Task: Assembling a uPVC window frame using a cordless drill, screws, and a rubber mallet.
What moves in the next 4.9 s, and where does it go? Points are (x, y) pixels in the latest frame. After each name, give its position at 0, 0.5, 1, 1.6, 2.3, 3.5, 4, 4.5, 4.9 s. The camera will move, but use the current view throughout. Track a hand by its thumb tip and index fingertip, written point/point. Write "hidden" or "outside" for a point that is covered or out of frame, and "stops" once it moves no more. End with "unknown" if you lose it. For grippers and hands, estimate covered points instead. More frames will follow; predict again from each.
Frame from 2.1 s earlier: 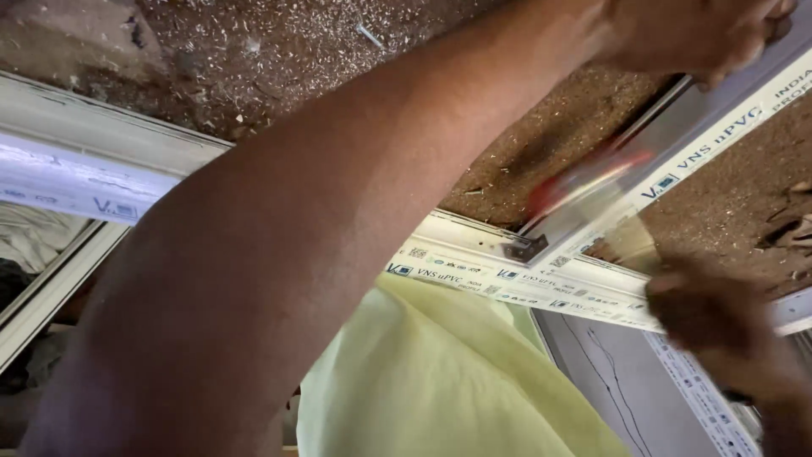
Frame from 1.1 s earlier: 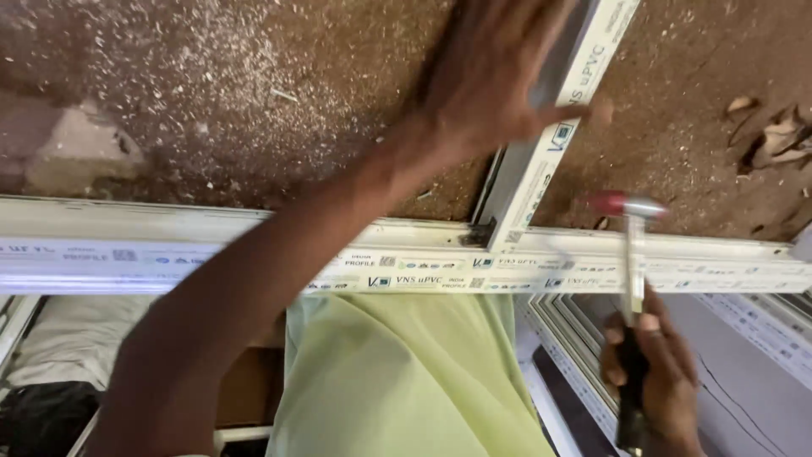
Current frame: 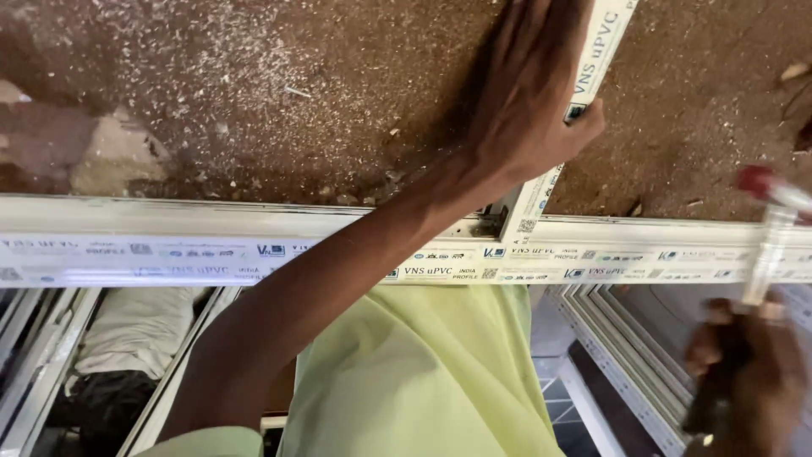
red-tipped mallet with black grip: (761, 273) (678, 280) (606, 284) (654, 276) (732, 301) (547, 292) (538, 290) (548, 292) (678, 236)
white uPVC mullion bar: (586, 89) (544, 121) stops
left hand: (607, 94)/outside (424, 303)/(404, 190) (426, 281)/(397, 220) (428, 279)/(403, 205) (430, 274)/(399, 205) (425, 276)/(396, 202) (424, 275)/(395, 198) (425, 275)/(396, 193) (426, 271)/(396, 200)
right hand: (763, 310)/(723, 303) (679, 300)/(656, 284) (634, 317)/(601, 310) (663, 311)/(640, 274) (714, 318)/(678, 327) (618, 312)/(597, 302) (574, 313)/(568, 299) (559, 319)/(548, 328) (649, 252)/(684, 218)

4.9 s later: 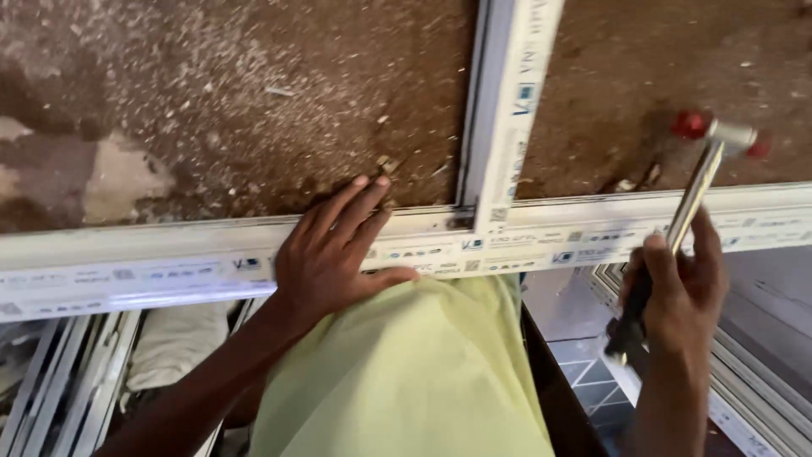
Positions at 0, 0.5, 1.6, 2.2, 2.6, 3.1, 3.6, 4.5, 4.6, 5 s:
red-tipped mallet with black grip: (683, 218) (735, 74) stops
left hand: (418, 272)/(383, 204) (419, 246)/(379, 201) (342, 215)/(282, 234) (357, 220)/(303, 233) (359, 205)/(305, 228) stops
right hand: (652, 237)/(688, 198) (441, 206)/(459, 152) (535, 185)/(531, 170) (515, 190)/(471, 194) (517, 185)/(465, 205) (468, 208)/(466, 203) (471, 206)/(474, 206) (460, 199)/(443, 198) (463, 200)/(442, 194) (481, 194)/(445, 198)

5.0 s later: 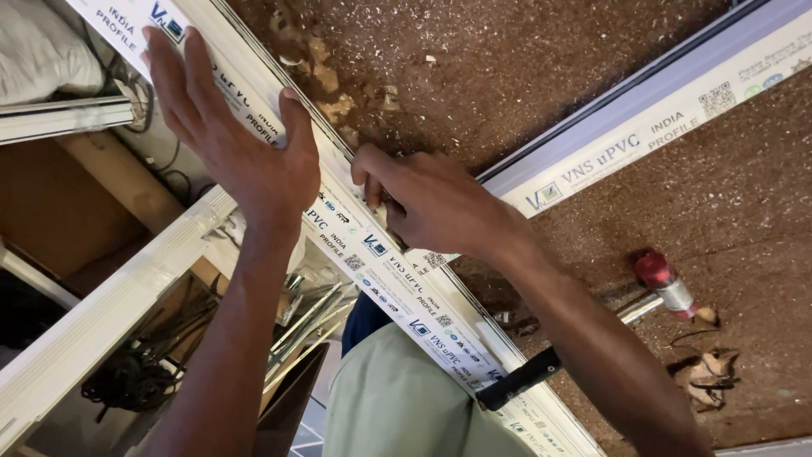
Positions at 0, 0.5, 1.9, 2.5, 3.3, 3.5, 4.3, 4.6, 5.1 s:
red-tipped mallet with black grip: (631, 312) (631, 312) (631, 312) (631, 312) (577, 303) (578, 318) (541, 327) (436, 290) (445, 287)
left hand: (276, 105)/(189, 46) (275, 101)/(181, 35) (253, 97)/(176, 40) (280, 65)/(203, 3) (259, 84)/(187, 18) (259, 82)/(191, 23) (256, 90)/(226, 43) (254, 88)/(227, 48) (256, 89)/(246, 59)
right hand: (394, 213)/(363, 184) (401, 195)/(410, 168) (502, 243)/(514, 186) (487, 246)/(596, 105) (521, 304)/(578, 298) (517, 323)/(536, 308) (510, 352)/(484, 373) (543, 360)/(515, 359) (466, 335)/(441, 345)

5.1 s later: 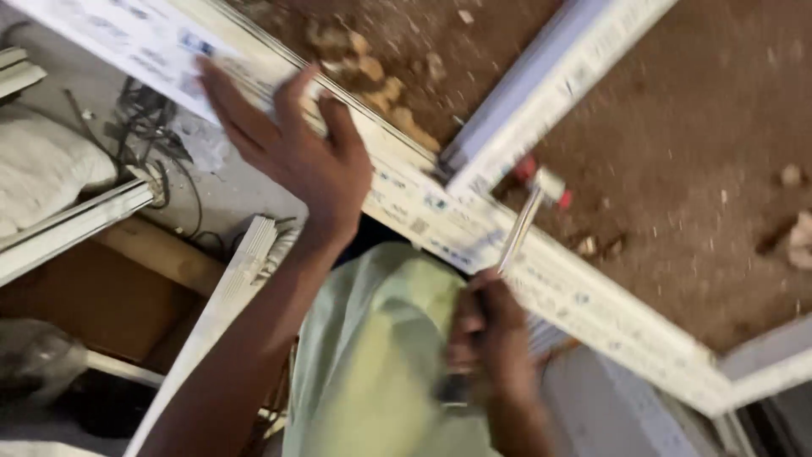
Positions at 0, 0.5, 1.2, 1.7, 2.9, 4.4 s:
red-tipped mallet with black grip: (510, 251) (540, 261) (609, 295) (561, 312) (569, 23) (566, 76)
white uPVC window frame: (434, 206) (450, 212) (441, 219) (436, 213) (393, 209) (411, 177)
left hand: (320, 99)/(309, 76) (437, 249)/(443, 145) (434, 249)/(439, 177) (436, 246)/(436, 169) (427, 267)/(369, 131) (405, 154)/(330, 147)
right hand: (544, 289)/(523, 303) (539, 281)/(512, 297) (581, 320)/(545, 306) (528, 315)/(506, 319) (574, 112)/(552, 30) (617, 194)/(599, 79)

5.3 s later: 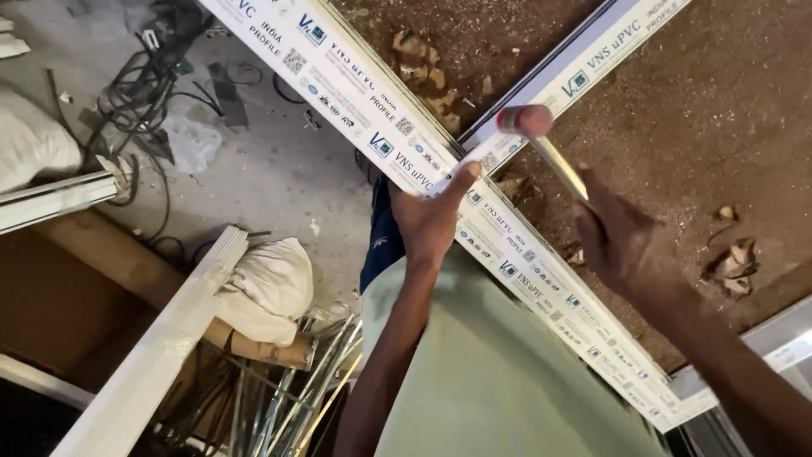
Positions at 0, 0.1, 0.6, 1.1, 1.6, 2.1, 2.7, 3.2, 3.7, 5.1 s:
red-tipped mallet with black grip: (565, 171) (571, 176) (600, 149) (559, 165) (549, 107) (522, 65) (543, 78) (568, 214) (565, 222) (654, 162)
white uPVC window frame: (457, 190) (455, 192) (451, 181) (450, 175) (451, 173) (454, 187) (457, 193) (455, 193) (452, 198) (451, 200)
left hand: (470, 171)/(440, 148) (471, 173)/(439, 150) (472, 166)/(436, 146) (463, 158)/(418, 132) (464, 161)/(430, 139) (469, 170)/(435, 147) (474, 173)/(436, 150) (477, 182)/(432, 153) (479, 191)/(431, 154) (474, 210)/(460, 207)
right hand: (586, 212)/(591, 167) (595, 215)/(597, 167) (598, 198)/(604, 152) (574, 201)/(580, 164) (586, 141)/(581, 111) (568, 98)/(590, 100) (576, 116)/(580, 116) (577, 240)/(582, 226) (571, 241)/(576, 231) (644, 171)/(660, 172)

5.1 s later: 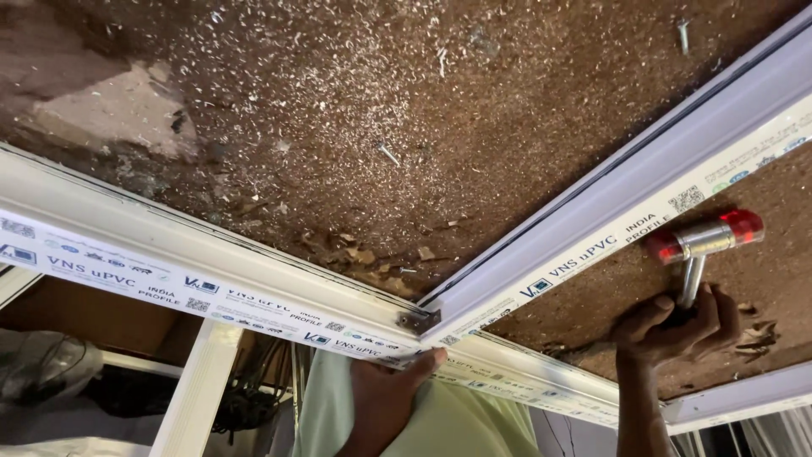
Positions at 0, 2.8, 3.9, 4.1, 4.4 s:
red-tipped mallet with black grip: (691, 279) (746, 288) outside outside outside
white uPVC window frame: (412, 345) (425, 348) outside stops
left hand: (439, 356)/(428, 341) (444, 382)/(433, 362) outside/(380, 422) (437, 345)/outside unknown
right hand: (672, 299)/(700, 287) (747, 290)/(772, 278) outside outside (628, 397)/(738, 425)

